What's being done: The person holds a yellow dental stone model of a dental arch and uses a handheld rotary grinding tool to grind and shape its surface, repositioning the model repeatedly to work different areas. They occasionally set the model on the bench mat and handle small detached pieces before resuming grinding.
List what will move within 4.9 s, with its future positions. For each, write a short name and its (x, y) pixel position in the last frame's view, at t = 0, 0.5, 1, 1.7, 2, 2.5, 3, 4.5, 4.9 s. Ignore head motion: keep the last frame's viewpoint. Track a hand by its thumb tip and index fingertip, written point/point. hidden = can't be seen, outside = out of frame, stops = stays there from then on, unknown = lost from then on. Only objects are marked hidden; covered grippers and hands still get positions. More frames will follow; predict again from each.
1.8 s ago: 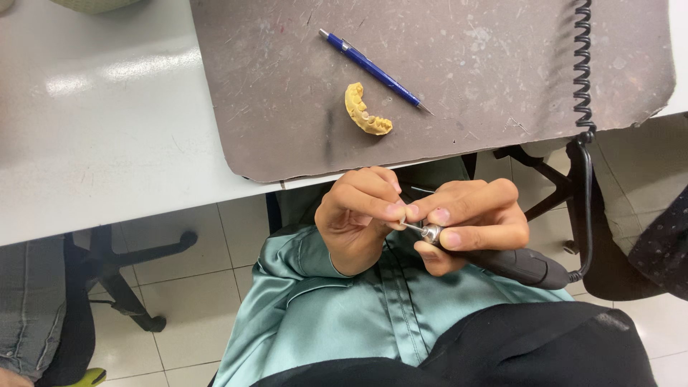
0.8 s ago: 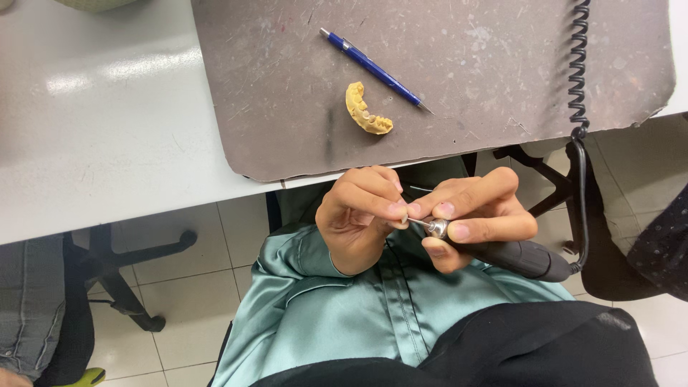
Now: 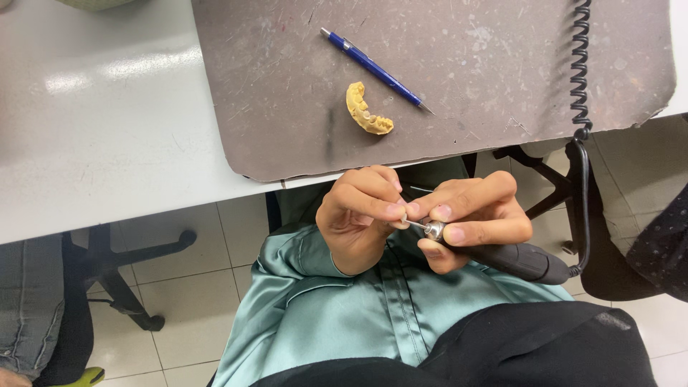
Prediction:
black rotary grinding handpiece: (498, 255) (498, 253) (500, 253) (499, 253) (501, 236) (492, 238) (493, 244) (501, 220) (499, 214)
small white tooth crown: (404, 217) (403, 216) (403, 216) (403, 216) (395, 201) (386, 192) (405, 186) (406, 189) (402, 193)
left hand: (406, 218)/(392, 211) (408, 217)/(391, 212) (404, 220)/(390, 210) (405, 221)/(391, 208) (395, 208)/(392, 191) (384, 194)/(381, 184) (399, 191)/(395, 180) (404, 192)/(404, 183) (403, 195)/(402, 190)
right hand: (422, 238)/(458, 228) (420, 238)/(458, 228) (419, 241)/(455, 229) (420, 239)/(459, 229) (440, 228)/(476, 208) (418, 223)/(450, 206) (420, 225)/(463, 211) (422, 198)/(460, 191) (418, 198)/(453, 185)

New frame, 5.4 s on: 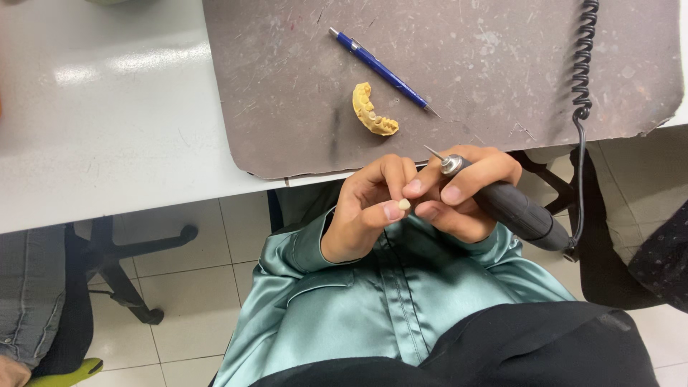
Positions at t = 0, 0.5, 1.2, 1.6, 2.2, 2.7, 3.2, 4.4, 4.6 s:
black rotary grinding handpiece: (507, 205) (505, 213) (499, 237) (490, 241) (503, 228) (502, 227) (503, 246) (496, 265) (494, 265)
small white tooth crown: (404, 204) (411, 214) (413, 217) (406, 206) (412, 214) (410, 214) (399, 220) stops
left hand: (400, 207)/(396, 203) (402, 213)/(401, 195) (405, 222)/(405, 202) (403, 208)/(399, 192) (408, 222)/(400, 206) (407, 226)/(400, 201) (399, 229)/(391, 203) stops
right hand: (422, 205)/(454, 187) (424, 219)/(463, 199) (418, 232)/(458, 220) (413, 217)/(446, 215) (424, 221)/(462, 210) (421, 222)/(462, 208) (453, 251)/(454, 228) (424, 253)/(457, 239) (422, 251)/(456, 239)

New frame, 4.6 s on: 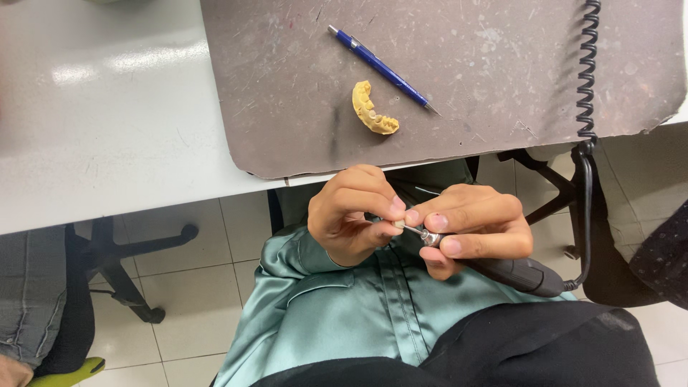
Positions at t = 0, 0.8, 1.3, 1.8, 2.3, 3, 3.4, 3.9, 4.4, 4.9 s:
left hand: (400, 230)/(389, 205) (400, 230)/(389, 205) (400, 229)/(389, 206) (401, 231)/(393, 209) (401, 230)/(391, 209) (399, 230)/(394, 209) stops
right hand: (423, 251)/(457, 238) (422, 254)/(454, 241) (421, 257)/(453, 242) (429, 258)/(458, 239) (424, 256)/(456, 242) (430, 258)/(460, 240) (423, 255)/(456, 242) (424, 254)/(455, 241) (436, 259)/(466, 240) (432, 256)/(463, 238)

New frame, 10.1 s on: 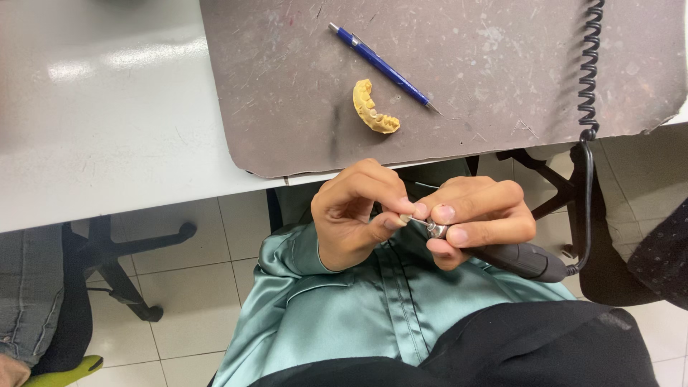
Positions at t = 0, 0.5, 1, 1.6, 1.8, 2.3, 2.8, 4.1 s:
black rotary grinding handpiece: (499, 253) (496, 254) (495, 253) (511, 226) (518, 206) (508, 196) (505, 192) (500, 198)
small white tooth crown: (405, 218) (405, 218) (405, 217) (398, 206) (402, 197) hidden hidden (409, 197)
left hand: (399, 222)/(401, 203) (400, 223)/(400, 204) (399, 225)/(398, 203) (397, 211)/(393, 193) (402, 201)/(392, 187) (403, 191)/(401, 183) (401, 187)/(399, 176) (406, 195)/(403, 183)
right hand: (431, 243)/(463, 228) (431, 248)/(463, 230) (425, 246)/(458, 231) (503, 245)/(479, 200) (477, 206)/(464, 177) (422, 184)/(448, 168) (413, 182)/(450, 157) (424, 190)/(451, 168)

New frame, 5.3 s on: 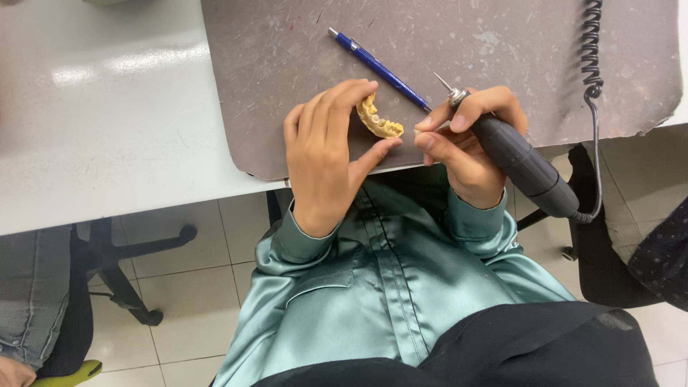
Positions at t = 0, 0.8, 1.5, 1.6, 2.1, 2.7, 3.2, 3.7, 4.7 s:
black rotary grinding handpiece: (514, 157) (496, 165) (492, 177) (492, 180) (456, 200) (440, 198) (493, 202) (503, 248) (501, 253)
small white tooth crown: (416, 132) (403, 133) (397, 152) (397, 153) hidden hidden (402, 186) hidden hidden
yellow dental arch model: (374, 120) (389, 129) (392, 157) (394, 160) (377, 145) (365, 139) (393, 182) (407, 226) (399, 224)
left hand: (398, 138)/(372, 80) (412, 147)/(395, 103) (398, 175)/(390, 142) (396, 178)/(388, 145) (389, 148)/(367, 137) (381, 142)/(366, 127) (409, 195)/(392, 172) (413, 242)/(406, 229) (411, 247)/(408, 241)
right hand: (422, 135)/(458, 121) (409, 137)/(438, 124) (404, 171)/(441, 143) (405, 174)/(444, 146) (418, 193)/(416, 153) (385, 185)/(396, 146) (418, 189)/(462, 170) (419, 236)/(476, 231) (427, 244)/(477, 245)

